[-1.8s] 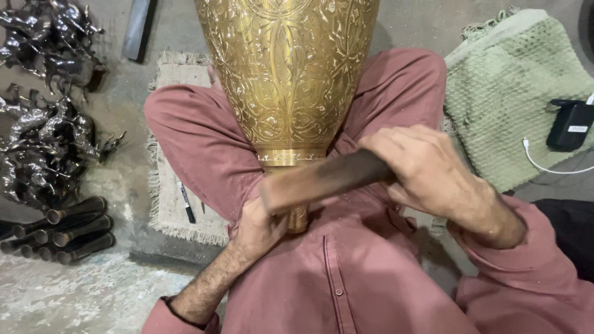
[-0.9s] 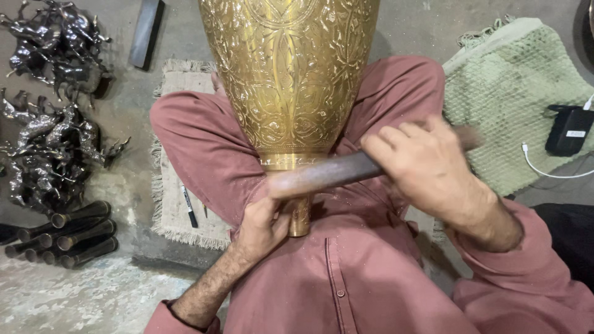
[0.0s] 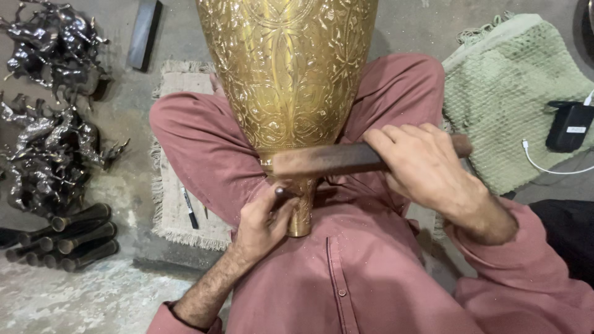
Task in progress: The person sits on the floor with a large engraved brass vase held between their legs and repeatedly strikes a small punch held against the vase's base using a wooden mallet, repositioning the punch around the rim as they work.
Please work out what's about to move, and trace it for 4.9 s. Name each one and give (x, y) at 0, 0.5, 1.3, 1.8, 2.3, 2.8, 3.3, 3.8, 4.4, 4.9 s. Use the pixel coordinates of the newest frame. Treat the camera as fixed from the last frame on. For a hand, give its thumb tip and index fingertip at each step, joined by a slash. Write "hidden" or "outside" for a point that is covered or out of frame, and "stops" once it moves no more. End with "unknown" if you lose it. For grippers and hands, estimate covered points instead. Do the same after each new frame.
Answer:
wooden mallet stick: (371, 156) (363, 165) (372, 158) (355, 156) (372, 155) (377, 139) (348, 158) (371, 150) (370, 150) (343, 160)
left hand: (295, 201)/(293, 191) (286, 207)/(296, 191) (287, 205)/(289, 190) (290, 205)/(290, 194) (287, 203)/(285, 186) (292, 201)/(286, 179) (289, 201)/(294, 188) (284, 207)/(285, 189) (283, 205)/(286, 187) (286, 201)/(291, 187)
right hand: (389, 163)/(374, 141) (385, 168)/(366, 139) (383, 168)/(365, 139) (379, 171)/(360, 137) (386, 165)/(361, 139) (367, 157)/(378, 127) (380, 165)/(357, 136) (383, 164)/(357, 130) (373, 156)/(356, 130) (378, 158)/(354, 133)

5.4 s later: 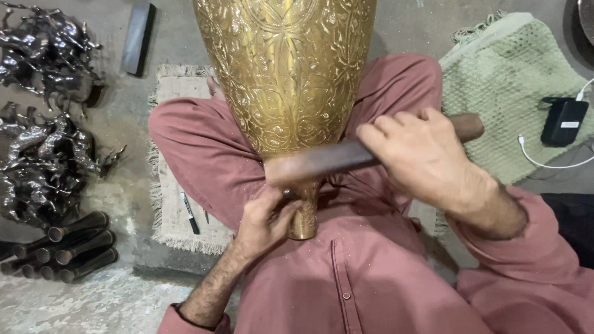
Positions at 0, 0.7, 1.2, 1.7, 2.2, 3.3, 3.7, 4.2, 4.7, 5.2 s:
wooden mallet stick: (374, 150) (361, 160) (351, 154) (334, 152) (332, 151) (436, 181) (429, 162) (404, 148) (399, 150) (396, 144)
small metal punch: (287, 195) hidden hidden (274, 202) (274, 198) (276, 179) (297, 170) (319, 172) stops
left hand: (297, 205)/(290, 196) (288, 209)/(292, 195) (291, 204)/(292, 185) (291, 205)/(289, 201) (289, 200)/(288, 186) (282, 193)/(282, 178) (299, 188)/(300, 165) (311, 186)/(318, 166) (308, 186)/(313, 164) (306, 187)/(314, 170)
right hand: (379, 170)/(370, 136) (377, 168)/(353, 135) (372, 166)/(350, 134) (373, 160)/(350, 122) (363, 162)/(342, 133) (378, 188)/(387, 171) (393, 179)/(401, 167) (408, 160)/(417, 146) (410, 159)/(409, 131) (418, 160)/(413, 134)

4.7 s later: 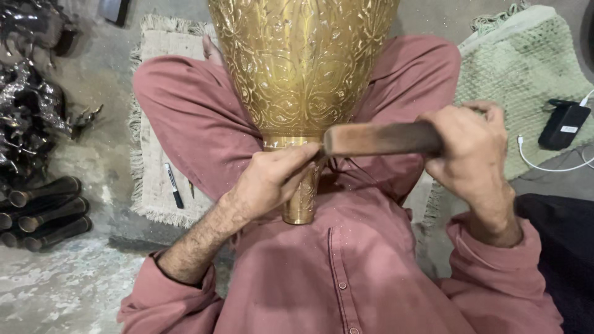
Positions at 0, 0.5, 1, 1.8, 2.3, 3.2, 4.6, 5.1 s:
wooden mallet stick: (408, 138) (405, 132) (432, 123) (410, 126) (403, 138) (451, 176) (431, 187) (452, 189)
small metal punch: (319, 155) (324, 155) (305, 152) (312, 152) (299, 166) (332, 184) stops
left hand: (308, 169)/(317, 145) (306, 170)/(317, 151) (294, 165)/(301, 143) (304, 168)/(309, 142) (299, 182)/(301, 157) (310, 191)/(339, 180) (313, 189)/(338, 179) (309, 189)/(332, 180)
right hand: (418, 149)/(423, 119) (425, 151)/(425, 123) (409, 141)/(415, 108) (436, 136)/(429, 102) (416, 166)/(422, 129) (423, 193)/(435, 164) (440, 198)/(448, 169) (439, 193)/(440, 175)

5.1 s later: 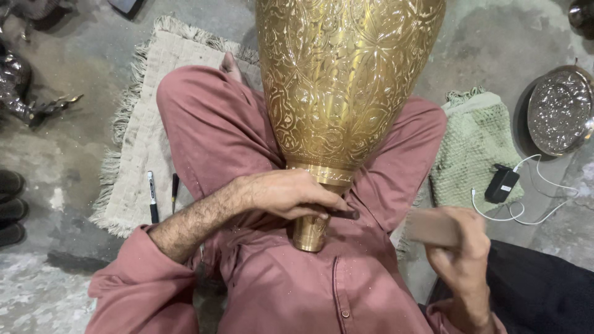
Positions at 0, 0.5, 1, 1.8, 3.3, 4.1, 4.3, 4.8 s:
wooden mallet stick: (438, 228) (416, 218) (442, 210) (415, 217) (397, 206) (416, 220) (412, 217) (442, 220)
right hand: (425, 230)/(431, 216) (424, 231)/(434, 205) (401, 223)/(411, 208) (414, 227)/(424, 216) (412, 225)/(416, 200) (417, 234)/(427, 210) (419, 234)/(424, 209) (421, 227)/(430, 202)

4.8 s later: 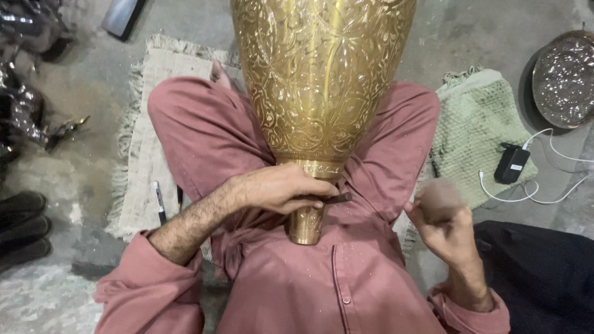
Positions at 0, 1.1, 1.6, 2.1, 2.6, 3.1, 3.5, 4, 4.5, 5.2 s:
wooden mallet stick: (438, 202) (410, 202) (384, 194) (407, 199) (408, 201) (427, 197) (420, 199) (414, 210) (419, 192) (398, 195)
right hand: (418, 211)/(423, 186) (419, 217)/(418, 191) (399, 213)/(402, 191) (409, 206)/(416, 203) (406, 211)/(415, 194) (405, 208)/(415, 193) (408, 210)/(419, 190) (416, 217)/(416, 190) (402, 201)/(412, 188) (412, 209)/(414, 182)

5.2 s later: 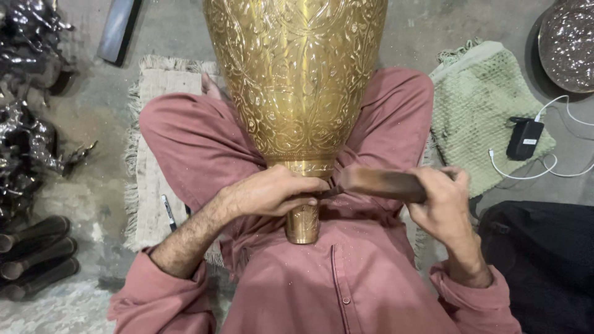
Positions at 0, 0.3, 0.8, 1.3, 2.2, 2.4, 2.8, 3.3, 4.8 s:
wooden mallet stick: (397, 185) (427, 187) (428, 177) (399, 183) (438, 204) (441, 192) (403, 168) (417, 167) (423, 204)
small metal punch: (329, 192) (329, 193) (325, 189) (330, 189) (292, 165) (286, 173) (284, 171) (290, 169) (366, 196)
left hand: (313, 204)/(327, 189) (312, 204)/(327, 190) (313, 201)/(325, 186) (315, 201)/(328, 186) (293, 181)/(295, 160) (291, 191)/(290, 168) (289, 184)/(288, 165) (293, 184)/(293, 161) (340, 192)/(370, 192)
right hand: (414, 198)/(411, 170) (411, 200)/(413, 174) (409, 197)/(413, 170) (412, 199)/(412, 174) (384, 195)/(395, 182) (380, 189)/(389, 180) (381, 188)/(387, 179) (383, 190)/(389, 182) (368, 211)/(383, 202)

